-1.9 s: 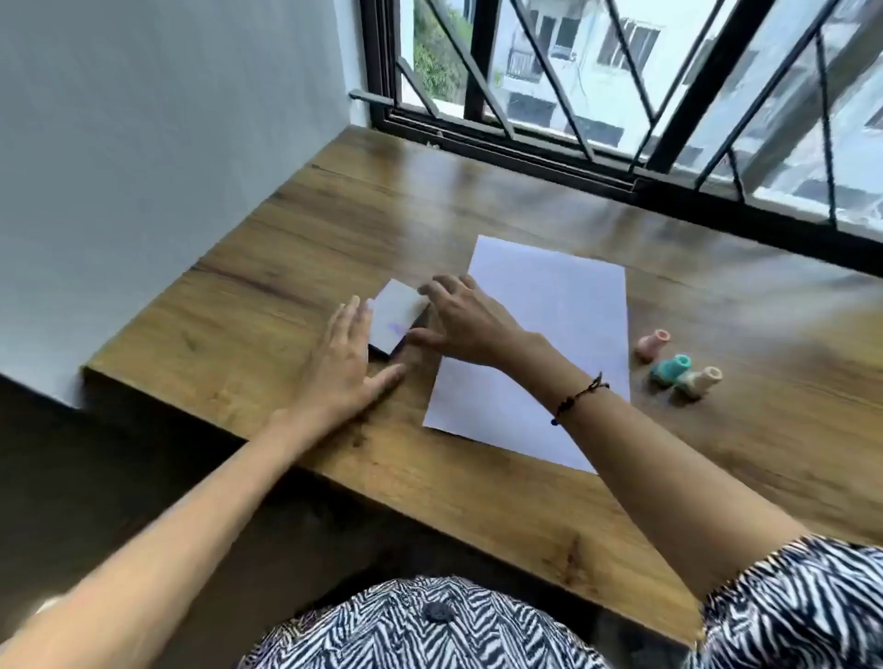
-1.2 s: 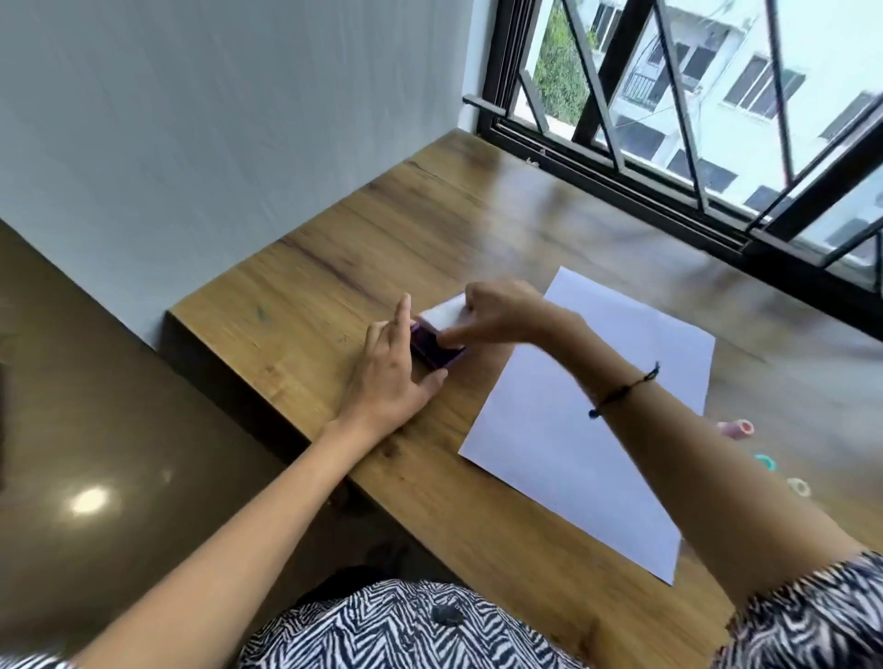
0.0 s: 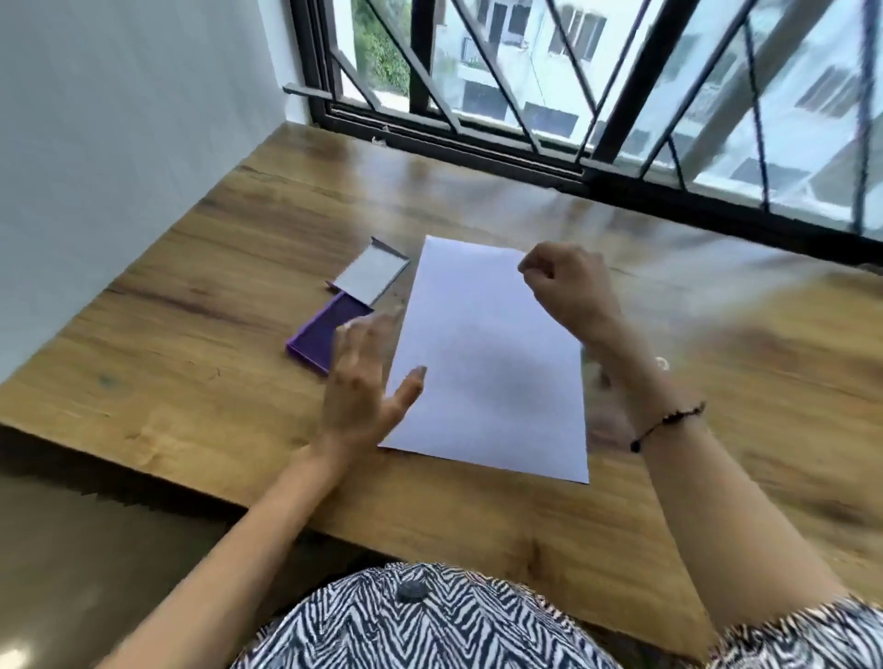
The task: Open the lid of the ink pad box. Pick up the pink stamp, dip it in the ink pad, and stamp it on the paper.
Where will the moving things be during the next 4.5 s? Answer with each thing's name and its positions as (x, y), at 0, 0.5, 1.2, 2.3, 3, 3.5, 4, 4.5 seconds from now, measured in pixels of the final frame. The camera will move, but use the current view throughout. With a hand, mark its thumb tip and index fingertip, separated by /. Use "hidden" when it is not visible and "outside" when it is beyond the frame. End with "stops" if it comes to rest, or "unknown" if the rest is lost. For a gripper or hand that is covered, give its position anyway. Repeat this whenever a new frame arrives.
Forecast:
pink stamp: (606, 339) (606, 339) (495, 327) hidden (328, 339) (370, 293) (479, 391) (542, 454)
white sheet of paper: (490, 359) (490, 359) (490, 359) (490, 359) (490, 359) (490, 359) (502, 427) (557, 497)
pink stamp cap: (600, 349) (600, 349) (481, 326) (269, 350) (289, 351) (314, 350) (403, 316) (441, 391)
left hand: (421, 360)/(394, 312) (579, 383)/(580, 335) (486, 326)/(485, 324) (261, 348)/(263, 343) (271, 347)/(275, 342) (304, 350)/(305, 345) (403, 318)/(406, 317) (439, 389)/(435, 378)
right hand: (540, 267)/(524, 265) (627, 331)/(642, 319) (483, 328)/(495, 324) (324, 332)/(313, 331) (326, 335)/(319, 335) (369, 292)/(354, 290) (467, 392)/(468, 383) (530, 454)/(529, 441)

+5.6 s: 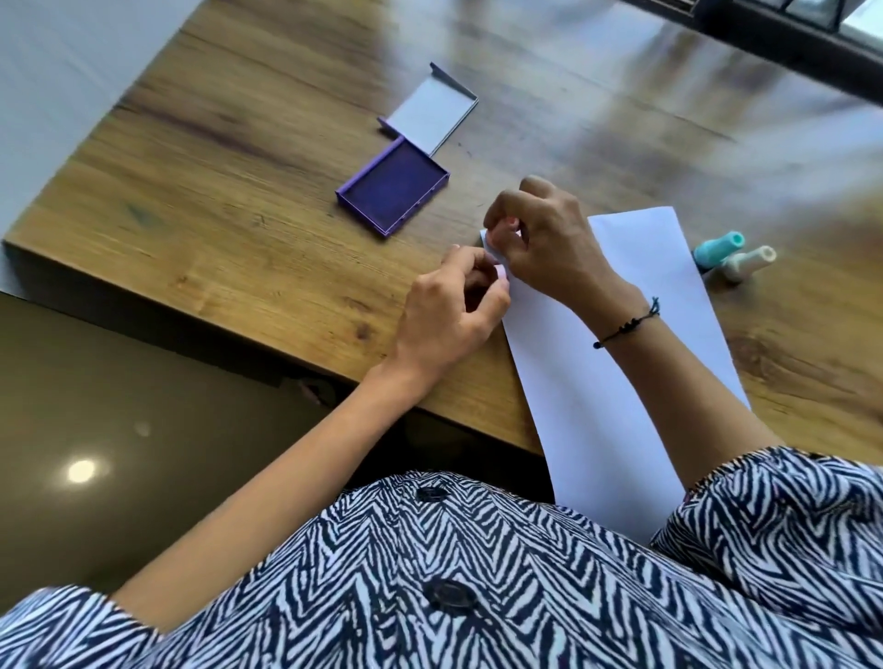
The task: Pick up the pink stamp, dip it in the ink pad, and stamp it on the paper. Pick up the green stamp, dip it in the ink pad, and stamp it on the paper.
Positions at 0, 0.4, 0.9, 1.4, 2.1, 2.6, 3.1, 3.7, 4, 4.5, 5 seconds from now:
pink stamp: (502, 234) (491, 242) (493, 238) (532, 199) (546, 244) (566, 250) (556, 134) (544, 129) stops
green stamp: (717, 250) (717, 250) (717, 250) (717, 250) (717, 250) (717, 250) (717, 250) (717, 250) (722, 249) (556, 209) (464, 200)
pink stamp cap: (499, 273) (500, 280) (501, 281) (502, 281) (497, 245) (542, 249) (547, 143) (537, 145) stops
green stamp cap: (704, 255) (704, 255) (704, 255) (704, 255) (704, 255) (704, 255) (704, 255) (705, 255) (705, 254) (534, 211) (421, 223)
left hand: (504, 271)/(493, 260) (502, 275)/(493, 268) (508, 280)/(497, 270) (509, 279)/(495, 262) (503, 250)/(506, 236) (542, 251)/(550, 239) (512, 204)/(522, 197) (519, 207)/(530, 202) (550, 229)/(564, 225) (522, 228)/(519, 208) (423, 229)/(430, 221)
right hand: (505, 224)/(495, 228) (501, 225)/(489, 230) (499, 229)/(488, 235) (526, 197)/(503, 194) (529, 245)/(536, 231) (545, 244)/(553, 238) (575, 122)/(553, 117) (682, 170)/(682, 148) (720, 253)/(720, 232) (550, 211)/(549, 201) (465, 205)/(451, 191)

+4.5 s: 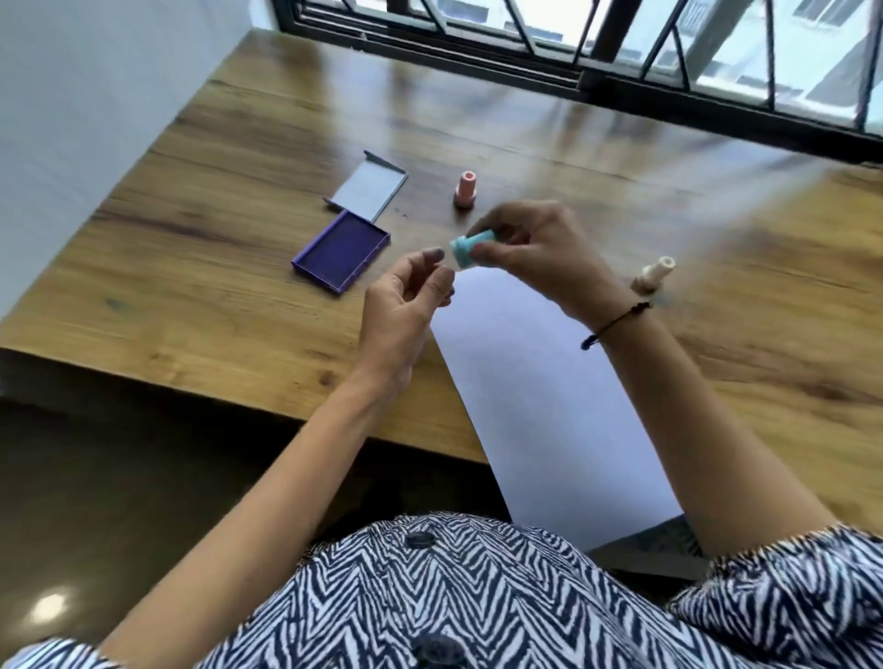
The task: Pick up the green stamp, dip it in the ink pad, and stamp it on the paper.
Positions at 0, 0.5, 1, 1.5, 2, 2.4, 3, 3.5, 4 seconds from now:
green stamp: (473, 247) (392, 252) (316, 261) (326, 262) (339, 228) (354, 227) (344, 221) (319, 235) (356, 215)
green stamp cap: (459, 252) (362, 276) (320, 289) (312, 288) (318, 288) (327, 285) (328, 285) (330, 285) (343, 288)
left hand: (449, 267)/(445, 251) (366, 280)/(371, 272) (325, 288)/(331, 284) (321, 287)/(327, 281) (327, 287)/(333, 280) (332, 287)/(339, 278) (335, 289)/(340, 279) (338, 288)/(343, 281) (349, 291)/(345, 280)
right hand: (469, 250)/(468, 242) (398, 255)/(384, 245) (327, 261)/(322, 254) (333, 267)/(327, 263) (349, 231)/(335, 230) (361, 228)/(350, 227) (352, 222)/(340, 222) (329, 233)/(314, 239) (359, 228)/(350, 216)

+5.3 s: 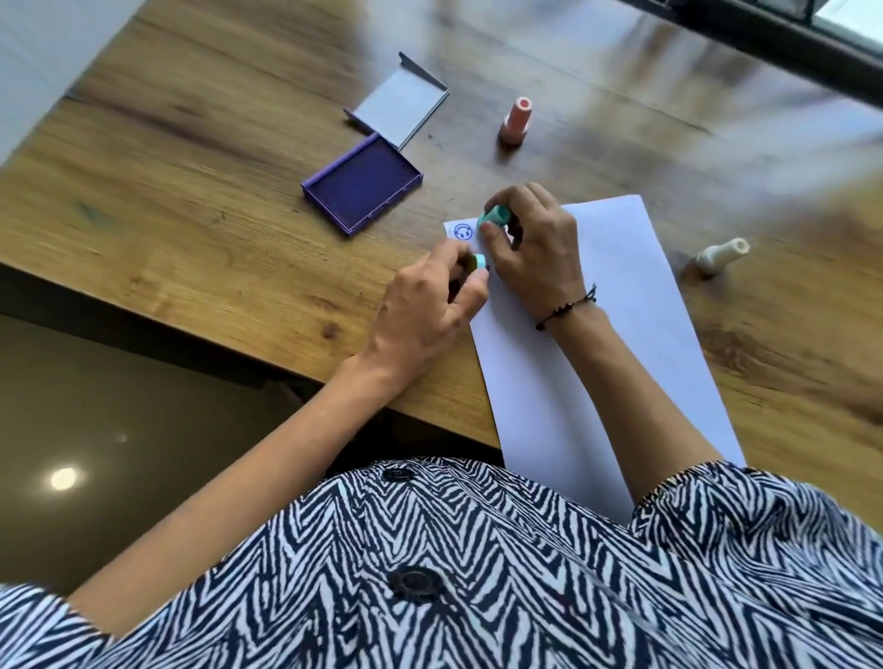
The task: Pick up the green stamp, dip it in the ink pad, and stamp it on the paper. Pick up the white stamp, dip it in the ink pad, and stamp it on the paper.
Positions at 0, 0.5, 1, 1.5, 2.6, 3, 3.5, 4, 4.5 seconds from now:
green stamp: (494, 218) (488, 219) (488, 219) (492, 212) (526, 273) (521, 237) (546, 135) stops
white stamp: (722, 255) (722, 255) (722, 255) (722, 255) (722, 255) (722, 255) (722, 255) (722, 255) (654, 242)
green stamp cap: (477, 262) (479, 266) (480, 272) (479, 264) (498, 269) (495, 232) (521, 189) (544, 149) (544, 149)
white stamp cap: (708, 262) (708, 262) (708, 262) (708, 262) (708, 262) (708, 262) (708, 262) (676, 253) (635, 242)
left hand: (484, 264)/(472, 255) (484, 264)/(473, 249) (485, 269)/(476, 250) (486, 267)/(475, 253) (504, 278)/(508, 262) (502, 231)/(509, 234) (506, 226)/(521, 229) (560, 245)/(578, 246) (611, 251)/(614, 238)
right hand: (492, 220)/(494, 213) (494, 214)/(487, 206) (504, 216)/(485, 213) (503, 208)/(483, 206) (517, 278)/(519, 263) (508, 236)/(513, 227) (562, 129)/(552, 112) (713, 226)/(745, 214) (659, 235)/(654, 235)

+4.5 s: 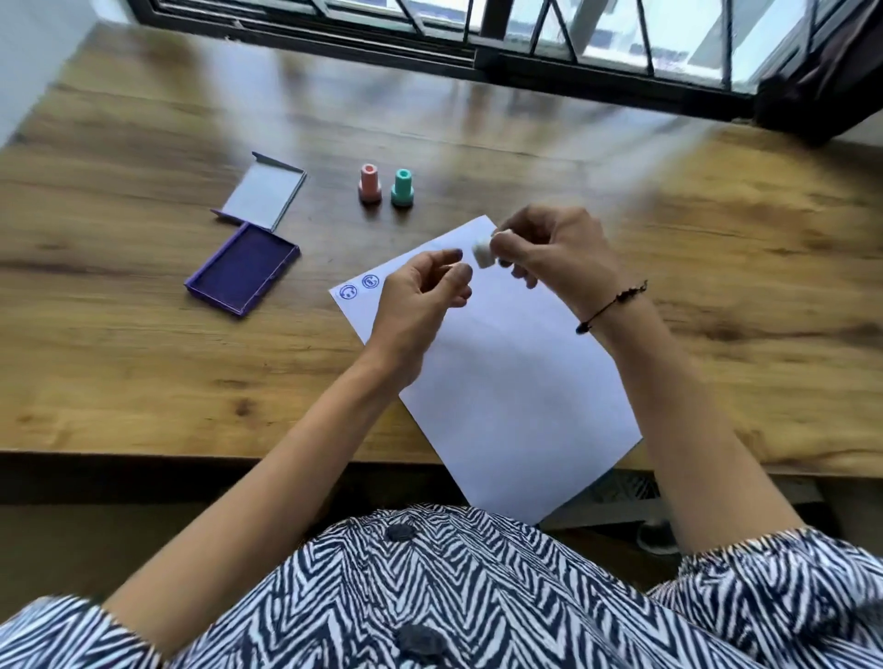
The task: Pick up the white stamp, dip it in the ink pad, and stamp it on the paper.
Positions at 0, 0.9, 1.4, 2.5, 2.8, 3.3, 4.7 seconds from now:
white stamp: (493, 250) (225, 255) (223, 286) (239, 260) (248, 247) (400, 255) (383, 267)
white stamp cap: (481, 254) (212, 317) (222, 324) (232, 310) (243, 304) (407, 313) (395, 311)
left hand: (465, 266)/(466, 255) (210, 312)/(216, 318) (217, 321)/(220, 318) (228, 305)/(227, 302) (245, 305)/(242, 299) (402, 322)/(392, 303) (393, 312)/(386, 297)
right hand: (496, 243)/(493, 245) (228, 241)/(215, 245) (230, 270)/(222, 279) (248, 253)/(237, 259) (257, 243)/(244, 250) (393, 254)/(393, 248) (389, 259)/(378, 256)

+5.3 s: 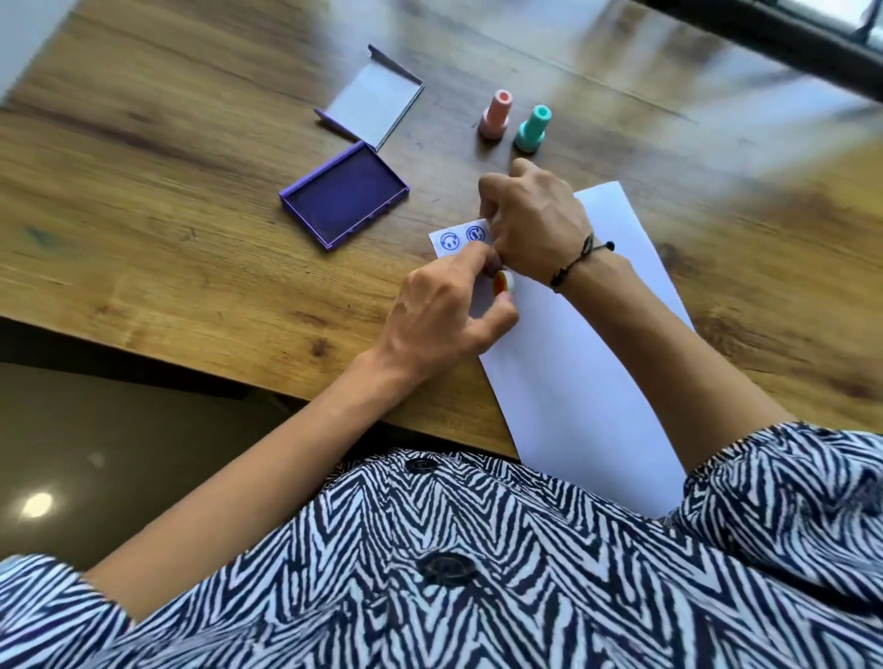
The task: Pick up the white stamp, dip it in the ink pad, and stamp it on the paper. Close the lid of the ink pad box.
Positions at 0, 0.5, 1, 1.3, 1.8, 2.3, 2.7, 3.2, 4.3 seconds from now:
white ink pad lid: (370, 102) (370, 102) (370, 102) (370, 102) (370, 102) (370, 102) (369, 102) (365, 76) (320, 72)
white stamp: (544, 214) (597, 204) (541, 258) (542, 263) (524, 183) hidden hidden hidden hidden
white stamp cap: (504, 281) (504, 286) (507, 256) (518, 262) (511, 189) hidden hidden hidden hidden
left hand: (509, 285)/(494, 267) (513, 287)/(497, 270) (506, 263)/(506, 244) (508, 271)/(515, 247) (479, 211)/(479, 196) (443, 174)/(444, 155) (321, 103)/(318, 73) (333, 116)/(314, 101) (299, 112)/(287, 89)
right hand: (485, 232)/(487, 214) (599, 192)/(582, 190) (534, 260)/(528, 246) (529, 260)/(532, 249) (522, 174)/(517, 165) (508, 142)/(529, 123) (401, 74)/(416, 70) (391, 37)/(382, 44) (310, 26)/(340, 82)

